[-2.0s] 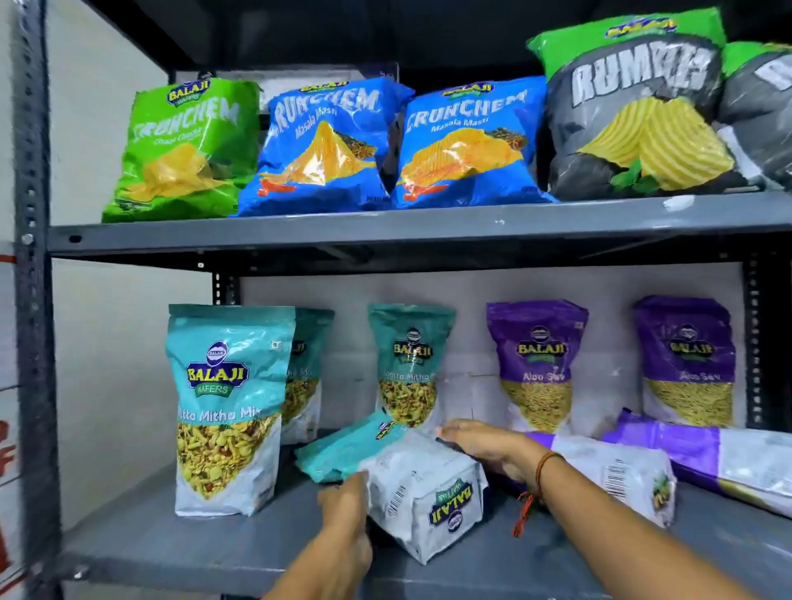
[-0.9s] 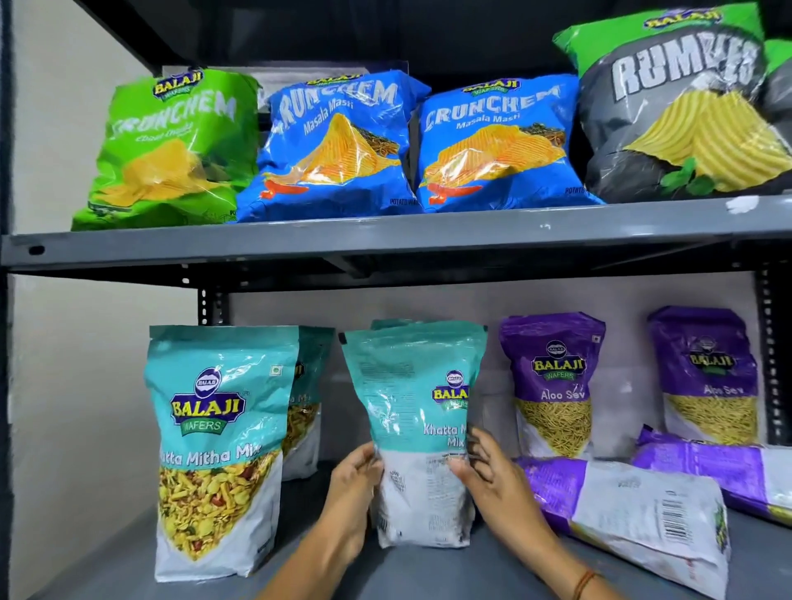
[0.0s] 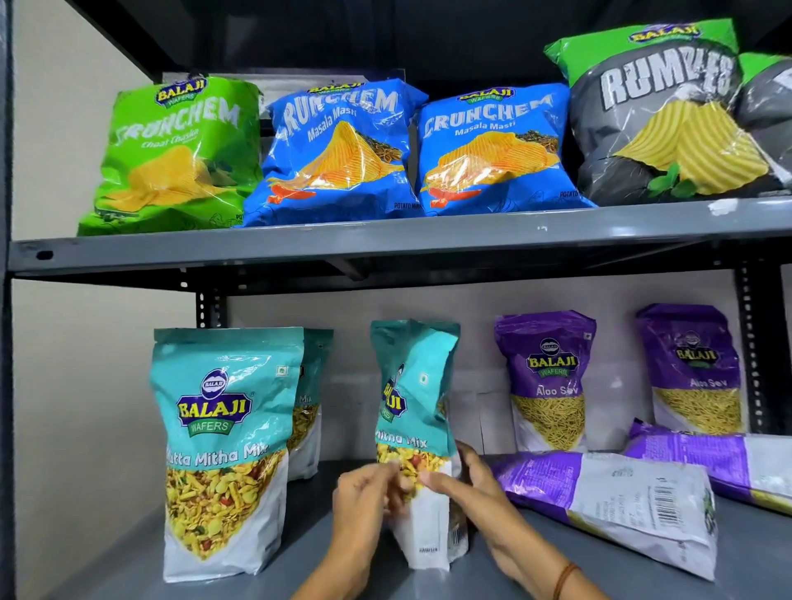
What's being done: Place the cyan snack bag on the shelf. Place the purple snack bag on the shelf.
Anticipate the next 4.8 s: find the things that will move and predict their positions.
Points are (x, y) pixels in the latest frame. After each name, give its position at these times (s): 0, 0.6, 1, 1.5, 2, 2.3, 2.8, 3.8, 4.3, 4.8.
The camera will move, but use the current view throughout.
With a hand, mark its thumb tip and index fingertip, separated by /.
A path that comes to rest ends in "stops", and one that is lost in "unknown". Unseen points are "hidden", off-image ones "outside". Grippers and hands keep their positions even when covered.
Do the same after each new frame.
cyan Khatta Mitha snack bag: (418, 443) (422, 433) (415, 435) (395, 436) stops
purple Aloo Sev snack bag: (606, 502) (606, 502) (606, 502) (581, 500) (563, 447) (575, 414) (576, 422) (567, 424) (584, 414) (592, 422)
purple Aloo Sev snack bag: (724, 465) (724, 465) (724, 465) (724, 465) (724, 465) (724, 465) (724, 465) (724, 465) (724, 465) (785, 471)
left hand: (397, 465)/(412, 492) (419, 510)/(392, 462) (439, 483)/(364, 425) (640, 521)/(608, 521) (590, 473)/(585, 441) (571, 434)/(582, 410) (544, 418)/(595, 438) (623, 483)/(561, 454) (718, 456)/(611, 402) outside
right hand: (416, 483)/(434, 449) (446, 476)/(449, 449) (472, 453)/(486, 415) (619, 444)/(616, 451) (631, 414)/(617, 428) (648, 422)/(649, 408) (617, 483)/(641, 448) (644, 479)/(615, 453) (670, 422)/(667, 393) (791, 433)/(779, 444)

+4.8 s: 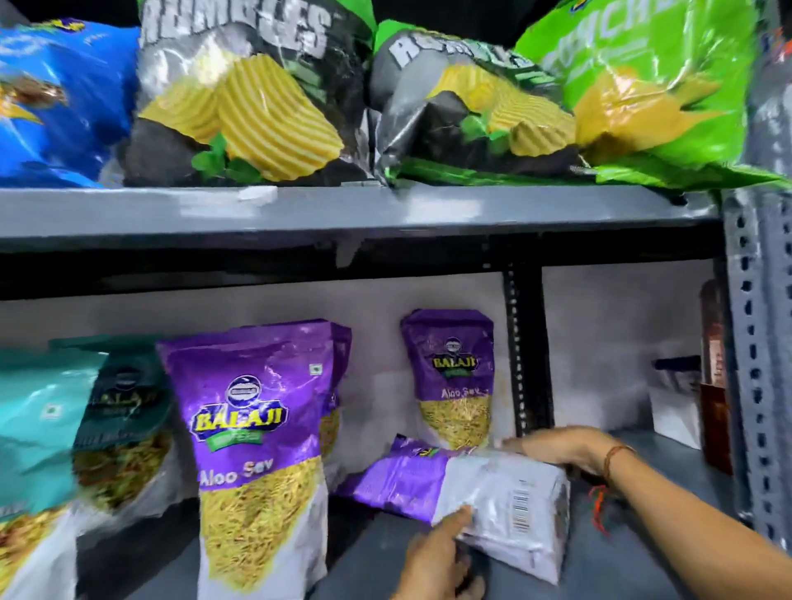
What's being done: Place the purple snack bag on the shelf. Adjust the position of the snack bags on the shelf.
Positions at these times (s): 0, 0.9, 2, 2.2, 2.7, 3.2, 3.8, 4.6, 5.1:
purple Aloo Sev snack bag: (254, 468) (254, 468) (254, 468) (254, 468) (254, 468) (254, 468) (273, 458) (263, 470) (248, 474)
purple Aloo Sev snack bag: (464, 497) (486, 430) (482, 428) (481, 428) (485, 429) (495, 431) (503, 426) stops
left hand: (505, 538)/(480, 550) (455, 459)/(462, 441) (513, 512)/(462, 459) (511, 513)/(463, 464) (532, 534)/(474, 477) (529, 518)/(447, 457) outside/(232, 513) outside/(222, 552) outside
right hand: (497, 447)/(500, 456) (529, 446)/(526, 427) (537, 471)/(525, 465) (528, 479)/(520, 466) (536, 542)/(514, 470) (523, 476)/(558, 412) outside/(303, 503) outside/(295, 529) outside/(54, 473)

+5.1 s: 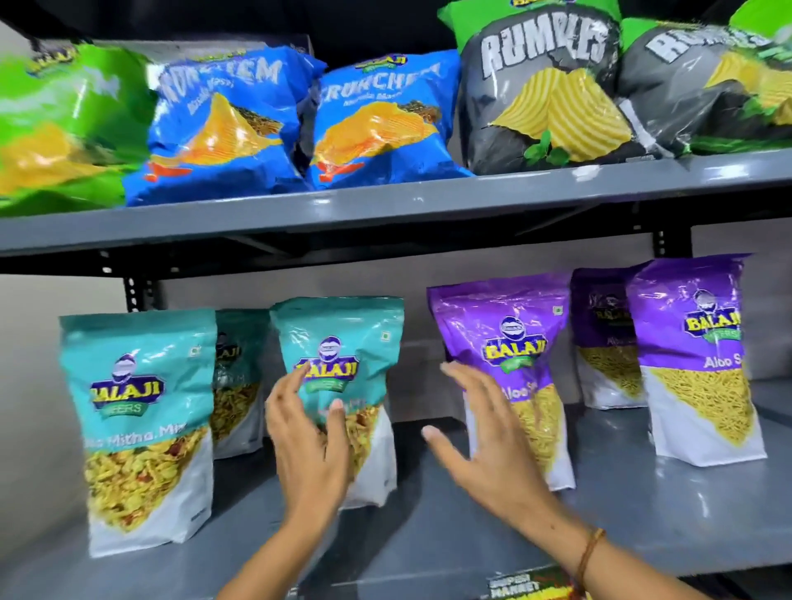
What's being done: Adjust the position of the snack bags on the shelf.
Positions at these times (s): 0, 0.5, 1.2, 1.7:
cyan Khatta Mitha snack bag: (145, 430) (145, 430) (145, 430) (173, 422)
left hand: (334, 403)/(306, 369) (336, 500)/(324, 446) (288, 454)/(244, 411) (120, 538)/(109, 475)
right hand: (428, 426)/(443, 363) (338, 499)/(362, 438) (331, 453)/(392, 388) (136, 539)/(207, 456)

